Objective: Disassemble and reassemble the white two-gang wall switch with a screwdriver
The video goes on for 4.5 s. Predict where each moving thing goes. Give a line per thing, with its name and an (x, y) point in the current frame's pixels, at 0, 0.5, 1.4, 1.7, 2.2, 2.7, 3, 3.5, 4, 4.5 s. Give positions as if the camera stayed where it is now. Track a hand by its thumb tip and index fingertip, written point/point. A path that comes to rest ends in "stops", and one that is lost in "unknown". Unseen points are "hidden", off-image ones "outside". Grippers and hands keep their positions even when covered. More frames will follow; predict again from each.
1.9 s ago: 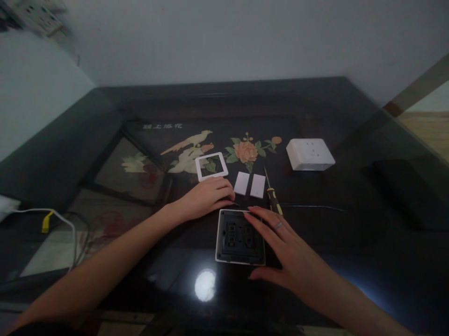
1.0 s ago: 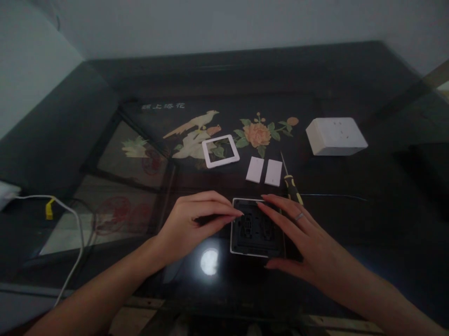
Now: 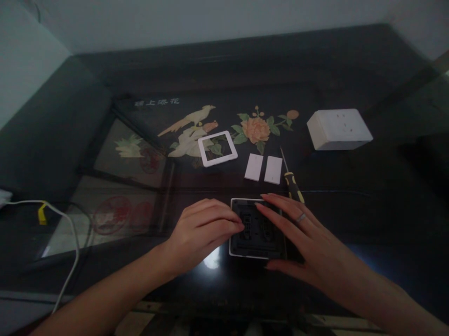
left hand: (237, 230)/(244, 231) (239, 229)/(243, 232) (236, 220)/(239, 219) (240, 240)/(242, 196) (239, 257)/(246, 200) (239, 257)/(246, 202) (239, 256)/(245, 201) (239, 263)/(245, 198) (236, 249)/(244, 198) (235, 250)/(244, 199)
right hand: (265, 255)/(257, 209) (266, 257)/(256, 211) (266, 254)/(255, 210) (266, 254)/(256, 210) (267, 252)/(256, 210) (265, 251)/(256, 211) (265, 256)/(257, 210) (265, 258)/(257, 209) (274, 254)/(259, 210) (273, 252)/(259, 210)

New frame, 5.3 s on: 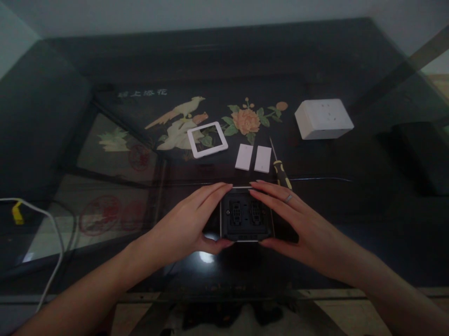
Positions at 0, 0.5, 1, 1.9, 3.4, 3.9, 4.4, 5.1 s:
yellow and black screwdriver: (280, 172) (280, 172) (280, 172) (308, 176) (154, 176) (158, 182) (172, 218) (213, 186)
left hand: (226, 235)/(234, 189) (228, 242)/(234, 188) (228, 219)/(234, 183) (295, 173)/(307, 170) (191, 194)/(109, 150) (191, 201)/(118, 154) (196, 228)/(199, 206) (224, 213)/(245, 159)
right hand: (264, 232)/(248, 196) (264, 233)/(248, 194) (276, 212)/(264, 179) (351, 156)/(344, 144) (240, 244)/(238, 195) (241, 242)/(235, 193) stops

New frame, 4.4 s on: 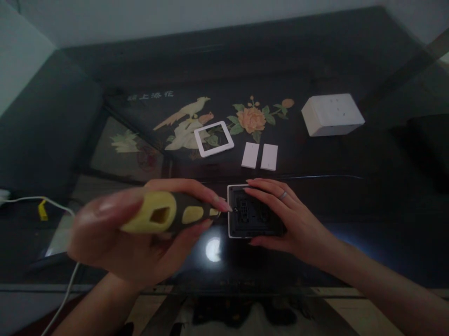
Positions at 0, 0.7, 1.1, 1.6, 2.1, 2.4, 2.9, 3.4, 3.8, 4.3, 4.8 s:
white switch box with dark mechanism: (255, 212) (255, 213) (256, 215) (256, 214) (257, 213) (255, 231) (257, 213) (260, 219) (260, 209) stops
yellow and black screwdriver: (184, 213) (225, 181) (220, 213) (211, 205) (209, 197) (212, 198) hidden hidden hidden hidden hidden
left hand: (206, 222)/(210, 201) (234, 207)/(256, 153) (250, 243)/(269, 213) (249, 228)/(257, 188) (241, 216)/(237, 167) unknown

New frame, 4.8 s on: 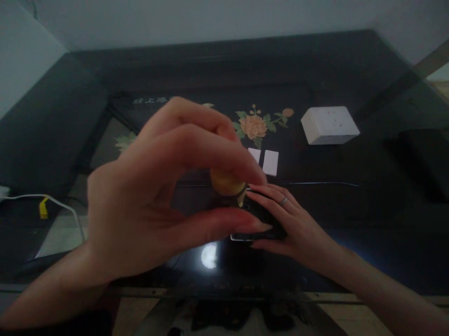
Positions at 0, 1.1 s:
yellow and black screwdriver: (229, 185) (227, 174)
left hand: (256, 208)/(255, 175) (248, 186)/(250, 159)
right hand: (251, 240)/(244, 194) (250, 249)/(246, 197)

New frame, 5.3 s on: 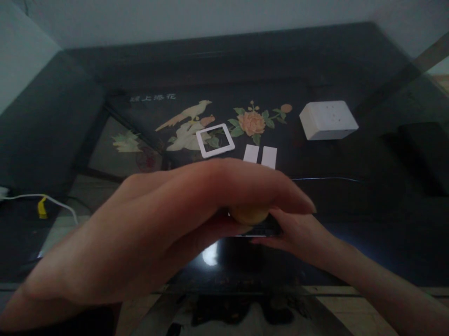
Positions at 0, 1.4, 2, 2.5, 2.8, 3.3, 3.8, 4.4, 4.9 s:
white switch box with dark mechanism: (260, 229) (253, 212) stops
yellow and black screwdriver: (249, 216) (206, 121) (224, 147) (229, 157) (232, 159) (227, 158) stops
white rocker cover: (269, 157) (269, 157) (269, 157) (269, 157) (269, 157) (269, 157) (269, 157) (275, 160) (255, 197)
left hand: (223, 176)/(229, 160) (197, 123)/(179, 99) (225, 153)/(223, 151) (227, 166)/(231, 154) (229, 167)/(231, 156) (230, 162)/(233, 157) (238, 205)/(247, 192) (241, 212)/(248, 193) (246, 217)/(247, 214)
right hand: (251, 236)/(244, 192) (249, 240)/(240, 192) (250, 239)/(242, 193) (251, 239)/(241, 194) (251, 239)/(241, 194) (265, 213)/(262, 177) (272, 172)/(270, 144) (268, 170)/(270, 149) (246, 221)/(245, 189)

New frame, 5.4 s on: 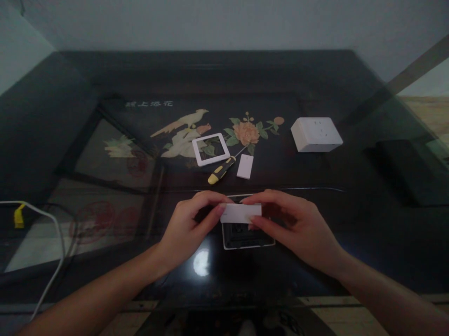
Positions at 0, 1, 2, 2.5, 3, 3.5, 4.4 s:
white switch box with dark mechanism: (248, 228) (248, 228) (249, 221) (230, 216) (231, 216) (231, 220) (233, 213)
white rocker cover: (241, 213) (237, 233) (273, 204) (257, 207) (253, 213) (254, 217) (257, 211)
left hand: (224, 205)/(230, 206) (234, 233)/(241, 203) (237, 246)/(244, 191) (247, 251)/(225, 176) (247, 254)/(228, 180) (245, 268)/(229, 182) (250, 249)/(220, 179)
right hand: (250, 218)/(243, 204) (247, 266)/(232, 233) (280, 228)/(269, 190) (261, 231)/(257, 188) (255, 232)/(248, 191) (258, 240)/(249, 195) (263, 231)/(251, 203)

